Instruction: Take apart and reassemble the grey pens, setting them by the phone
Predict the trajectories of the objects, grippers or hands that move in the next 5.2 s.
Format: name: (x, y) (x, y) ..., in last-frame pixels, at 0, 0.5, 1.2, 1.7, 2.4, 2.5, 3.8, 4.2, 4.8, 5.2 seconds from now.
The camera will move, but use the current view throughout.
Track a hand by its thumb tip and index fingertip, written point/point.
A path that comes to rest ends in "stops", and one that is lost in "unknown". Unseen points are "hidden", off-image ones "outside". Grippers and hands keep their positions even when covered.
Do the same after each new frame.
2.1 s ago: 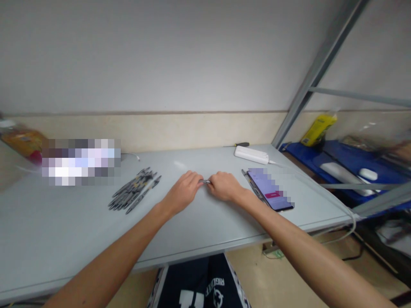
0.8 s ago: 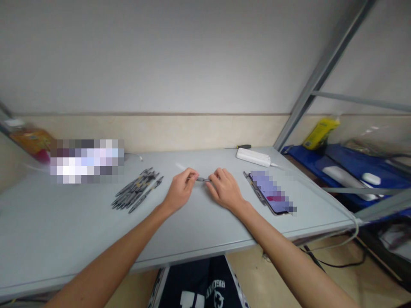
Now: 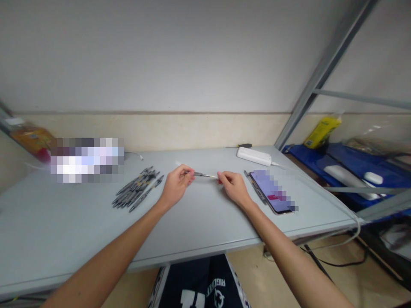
left hand: (195, 172)/(193, 173) (193, 170)/(191, 173) (194, 170)/(191, 174) (192, 168)/(187, 177) (183, 164)/(180, 171) (183, 164)/(180, 171) (185, 164)/(182, 172) (187, 165)/(183, 172) (191, 167)/(185, 174) (194, 170)/(189, 176)
right hand: (218, 172)/(218, 184) (216, 175)/(215, 185) (216, 175)/(215, 180) (215, 178)/(216, 176) (228, 169)/(228, 168) (229, 168)/(230, 167) (227, 170)/(227, 169) (225, 171)/(225, 170) (221, 173)/(221, 171) (218, 177)/(217, 174)

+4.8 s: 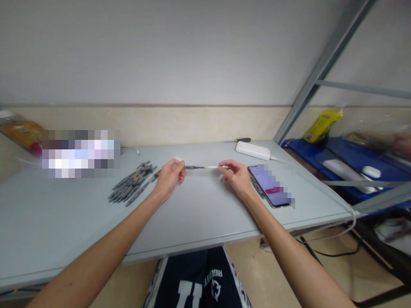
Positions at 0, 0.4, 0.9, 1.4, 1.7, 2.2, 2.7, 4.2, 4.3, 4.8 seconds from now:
left hand: (187, 161)/(182, 168) (191, 164)/(186, 171) (193, 170)/(188, 172) (192, 168)/(186, 169) (191, 168)/(187, 169) (191, 167)/(186, 169) (191, 167)/(186, 169) (193, 171)/(187, 173) (194, 173)/(188, 173) (198, 176)/(196, 176)
right hand: (218, 167)/(218, 165) (215, 171)/(215, 168) (216, 167)/(219, 182) (212, 171)/(215, 182) (213, 172)/(213, 167) (214, 170)/(214, 166) (216, 168)/(215, 169) (215, 170)/(220, 183) (215, 170)/(221, 182) (218, 165)/(220, 179)

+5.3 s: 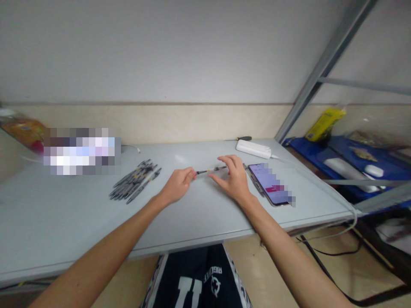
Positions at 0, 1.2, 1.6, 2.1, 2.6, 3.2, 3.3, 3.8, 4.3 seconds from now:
grey click pen: (205, 172) (207, 181) (204, 170) (228, 172) stops
left hand: (196, 171)/(196, 181) (206, 183)/(203, 186) (195, 172)/(196, 171) (189, 170)/(188, 168) (182, 170)/(183, 168) (179, 170)/(180, 169) (179, 170)/(179, 169) (174, 169)/(177, 169) (169, 172)/(175, 169)
right hand: (212, 174)/(216, 160) (208, 182)/(211, 182) (211, 172)/(209, 170) (241, 142)/(236, 155) (234, 136)/(238, 152) (233, 137)/(237, 154) (236, 133)/(237, 152) (230, 139)/(236, 154) (232, 138)/(235, 154)

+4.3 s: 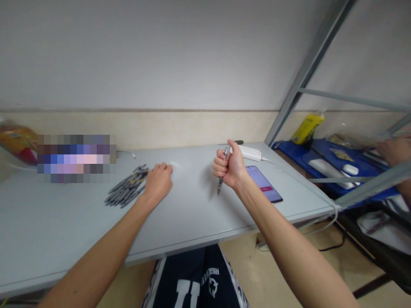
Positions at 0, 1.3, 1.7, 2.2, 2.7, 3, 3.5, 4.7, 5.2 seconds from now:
grey click pen: (223, 171) (224, 174) (240, 174) (241, 177) stops
grey click pen: (139, 192) (139, 192) (139, 192) (149, 187) (157, 183) (158, 183) (157, 183) (175, 178) (179, 171)
left hand: (166, 176)/(171, 173) (168, 176)/(175, 172) (168, 177)/(172, 172) (163, 179)/(170, 171) (166, 177)/(170, 171) (166, 177)/(168, 173) (164, 178)/(167, 171) (178, 177)/(177, 179) (184, 171)/(185, 169)
right hand: (225, 143)/(228, 157) (215, 175)/(215, 174) (230, 169)/(232, 169) (221, 179)/(220, 178) (217, 183)/(220, 179) (218, 183)/(221, 180) (220, 191)/(220, 186) unknown

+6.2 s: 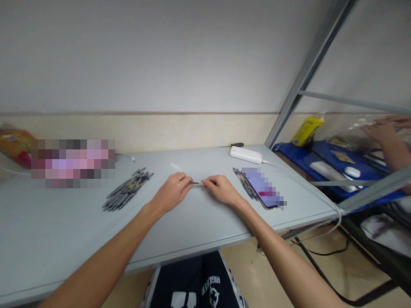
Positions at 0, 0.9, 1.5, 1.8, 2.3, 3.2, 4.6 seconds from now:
grey click pen: (196, 183) (199, 178) (198, 179) (197, 179) (196, 177) (195, 177) (194, 173)
left hand: (193, 186)/(193, 184) (188, 178)/(186, 188) (189, 178)/(182, 189) (187, 177)/(187, 188) (183, 174)/(180, 185) (179, 170)/(174, 185) (175, 167)/(172, 181)
right hand: (202, 181)/(204, 191) (205, 180)/(203, 174) (210, 173)/(209, 185) (208, 177)/(206, 178) (210, 177)/(209, 174) (211, 178)/(212, 171) (221, 172)/(221, 166)

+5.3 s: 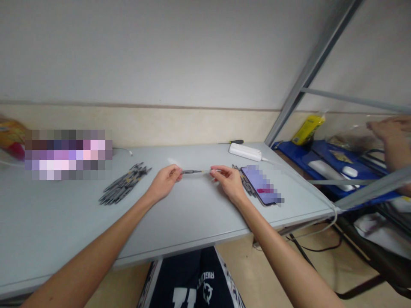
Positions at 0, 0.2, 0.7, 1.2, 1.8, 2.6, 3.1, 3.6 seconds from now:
right hand: (211, 171)/(210, 169) (213, 167)/(214, 183) (214, 167)/(213, 183) (213, 168)/(209, 180) (209, 173)/(210, 163) (210, 173)/(210, 181) (211, 171)/(212, 179) (212, 170)/(212, 177)

